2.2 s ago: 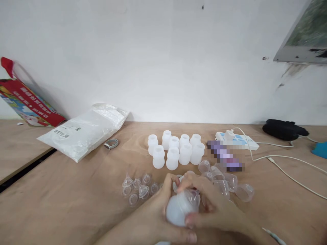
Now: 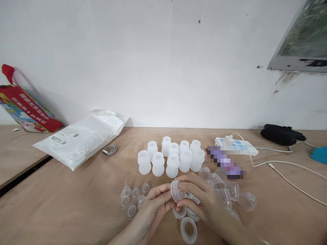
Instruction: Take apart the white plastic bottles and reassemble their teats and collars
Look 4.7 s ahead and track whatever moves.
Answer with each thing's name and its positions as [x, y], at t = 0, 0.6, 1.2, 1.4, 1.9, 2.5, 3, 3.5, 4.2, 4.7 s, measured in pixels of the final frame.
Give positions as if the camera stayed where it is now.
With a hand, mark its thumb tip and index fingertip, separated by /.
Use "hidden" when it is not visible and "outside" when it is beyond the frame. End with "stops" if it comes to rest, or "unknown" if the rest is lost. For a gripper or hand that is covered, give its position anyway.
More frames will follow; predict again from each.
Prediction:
white plastic bottle: [144, 163] [144, 163] [144, 163] [144, 163] [144, 163] [144, 163] [144, 163] [144, 163] [134, 157] [139, 163]
translucent screw collar: [177, 191] [176, 203] [219, 155] [198, 184] [199, 193] [196, 190] stops
clear silicone teat: [181, 191] [180, 203] [162, 178] [156, 178] [157, 214] stops
left hand: [175, 191]/[182, 191] [183, 203]/[181, 200] [159, 175]/[160, 181] [154, 175]/[156, 182] [155, 201]/[161, 209] [129, 154]/[129, 155] [134, 159]/[134, 161] [142, 174]/[143, 156] [141, 161]/[139, 154] [150, 169]/[146, 156]
right hand: [178, 201]/[176, 193] [174, 215]/[169, 192] [219, 159]/[218, 149] [199, 188]/[193, 175] [203, 200]/[195, 186] [212, 158]/[212, 160] [232, 152]/[232, 157] [225, 156]/[225, 162] [200, 174]/[199, 178] [180, 191]/[177, 183]

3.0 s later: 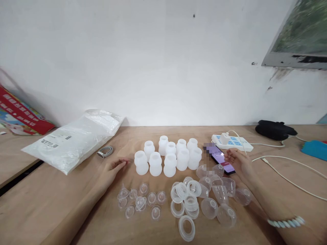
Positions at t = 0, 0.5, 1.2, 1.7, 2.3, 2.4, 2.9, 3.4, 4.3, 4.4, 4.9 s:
white plastic bottle: [141, 163] [141, 163] [130, 158] [135, 166] stops
translucent screw collar: [181, 191] [181, 191] [181, 191] [181, 191] [181, 191] [181, 191] [182, 190] [186, 181] [175, 199] [175, 199] [172, 201]
clear silicone teat: [141, 203] [141, 203] [141, 203] [141, 203] [141, 203] [141, 203] [141, 204] [134, 195] [171, 200] stops
left hand: [130, 160]/[130, 162] [140, 175]/[140, 156] [138, 162]/[135, 154] [147, 170]/[143, 158] [141, 167]/[137, 160] [142, 169]/[137, 158] [141, 209]/[143, 204] [136, 191]/[134, 195] [172, 197]/[175, 200] [171, 196]/[170, 198] [169, 191]/[171, 195]
right hand: [229, 150]/[228, 154] [221, 154]/[221, 159] [197, 172]/[197, 176] [178, 191]/[175, 183] [190, 174]/[188, 174] [190, 176]/[188, 174] [183, 199]/[177, 185] [186, 188]/[181, 173] [180, 206]/[166, 189] [180, 206]/[164, 189] [178, 211]/[164, 193]

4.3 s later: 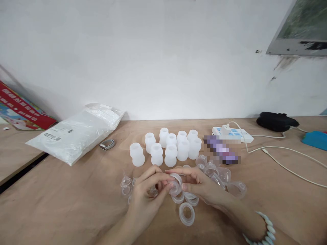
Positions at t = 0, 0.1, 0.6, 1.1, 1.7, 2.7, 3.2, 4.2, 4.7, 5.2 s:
translucent screw collar: [175, 184] [175, 184] [172, 186] [176, 179] [177, 180] [178, 181] [182, 182] [177, 180] [181, 173] [185, 172]
clear silicone teat: [171, 185] [172, 185] [172, 185] [176, 179] [177, 180] [178, 180] [182, 182] [177, 178] [182, 170] [189, 167]
left hand: [172, 182]/[175, 185] [171, 182]/[171, 184] [169, 178]/[172, 181] [177, 181]/[181, 173] [176, 185]/[186, 170] [175, 184]/[185, 170] [176, 190]/[188, 173] [176, 186]/[183, 170] [150, 163]/[151, 148] [147, 160]/[143, 147]
right hand: [180, 190]/[166, 175] [179, 190]/[165, 176] [178, 194]/[164, 180] [175, 175]/[171, 180] [174, 183]/[174, 181] [175, 185]/[175, 180] [182, 183]/[181, 183] [180, 169]/[180, 175] [184, 166]/[186, 161] [187, 170]/[197, 158]

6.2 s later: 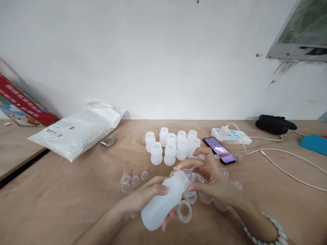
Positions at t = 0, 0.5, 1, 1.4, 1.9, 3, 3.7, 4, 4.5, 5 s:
white plastic bottle: [162, 203] [164, 207] [168, 208] [167, 208] [168, 209] [171, 183] [174, 187] [173, 187] [130, 144] [132, 147]
clear dome bottle cap: [206, 196] [206, 196] [206, 196] [206, 196] [206, 196] [205, 195] [191, 178] [189, 179] [127, 131] [131, 137]
translucent screw collar: [183, 179] [183, 184] [186, 187] [185, 187] [185, 187] [179, 172] [185, 180] [184, 181] [128, 134] [131, 140]
clear silicone teat: [189, 173] [189, 178] [191, 180] [191, 180] [191, 182] [184, 168] [192, 177] [191, 178] [127, 129] [130, 135]
left hand: [173, 190]/[183, 198] [176, 195]/[181, 202] [180, 197]/[183, 199] [180, 199]/[183, 202] [184, 200]/[184, 196] [178, 189]/[176, 174] [181, 199]/[179, 185] [182, 198]/[179, 181] [137, 145]/[135, 141] [135, 149]/[128, 138]
right hand: [187, 188]/[194, 160] [183, 190]/[188, 165] [191, 174]/[184, 156] [192, 200]/[180, 164] [186, 201]/[178, 182] [210, 195]/[207, 187] [193, 186]/[188, 173] [190, 188]/[185, 174] [203, 158]/[196, 151] [198, 159]/[194, 154]

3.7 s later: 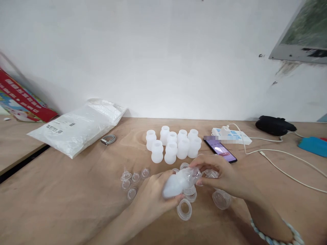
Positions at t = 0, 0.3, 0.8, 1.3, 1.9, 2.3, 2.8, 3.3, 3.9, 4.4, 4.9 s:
white plastic bottle: [175, 185] [174, 185] [131, 142] [133, 145] stops
white plastic bottle: [157, 152] [157, 152] [157, 152] [157, 152] [155, 150] [148, 154] [151, 153] stops
clear dome bottle cap: [193, 176] [190, 177] [129, 128] [132, 135] stops
translucent screw collar: hidden hidden [190, 175] [190, 175] [190, 175] [187, 176] [187, 174] [181, 166] [181, 168] [175, 173] [173, 183]
translucent screw collar: [186, 178] [185, 179] [130, 132] [132, 138] stops
clear silicone teat: [193, 175] [192, 176] [129, 126] [131, 133] stops
clear silicone teat: hidden hidden [162, 181] [162, 181] [162, 181] [162, 181] [162, 181] [170, 172] [172, 171] [174, 173] [174, 181]
left hand: [182, 196]/[180, 183] [183, 196]/[180, 179] [138, 142]/[137, 138] [136, 146]/[129, 135] [153, 153]/[154, 153] [151, 152]/[149, 144] [162, 166]/[161, 159] [170, 166]/[167, 170] [176, 174]/[175, 169] [177, 173]/[172, 168] [172, 180]/[175, 182]
right hand: [194, 184]/[189, 171] [191, 186]/[187, 172] [205, 157]/[198, 149] [200, 157]/[196, 153] [194, 161]/[191, 158] [177, 179]/[175, 175] [177, 177]/[176, 172] [181, 171]/[180, 162] [182, 175]/[182, 161] [176, 180]/[179, 165] [177, 195]/[181, 170]

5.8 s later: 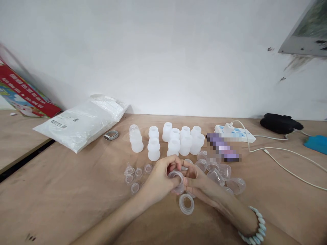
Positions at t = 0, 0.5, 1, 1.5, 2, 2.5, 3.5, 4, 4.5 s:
white plastic bottle: [154, 149] [154, 149] [154, 145] [169, 173] [168, 185] [179, 178] [179, 188] [179, 188] [180, 179]
translucent screw collar: [176, 181] [181, 171] [190, 163] [188, 165] [189, 170] [191, 172] [194, 176] [193, 174] [190, 172]
clear silicone teat: [177, 180] [182, 170] [191, 162] [195, 162] [196, 166] [197, 169] [199, 171] [199, 170] [197, 168]
left hand: [178, 181]/[179, 174] [179, 163]/[182, 161] [159, 150]/[155, 139] [178, 180]/[178, 162] [179, 178]/[184, 171] [185, 187]/[182, 169] [193, 189]/[184, 174] [193, 185]/[182, 173] [188, 187]/[183, 173]
right hand: [183, 182]/[176, 170] [187, 166]/[182, 164] [196, 160]/[190, 155] [189, 176]/[191, 154] [190, 180]/[191, 161] [190, 173]/[190, 151] [191, 182]/[186, 166] [191, 177]/[190, 166] [185, 167]/[191, 170]

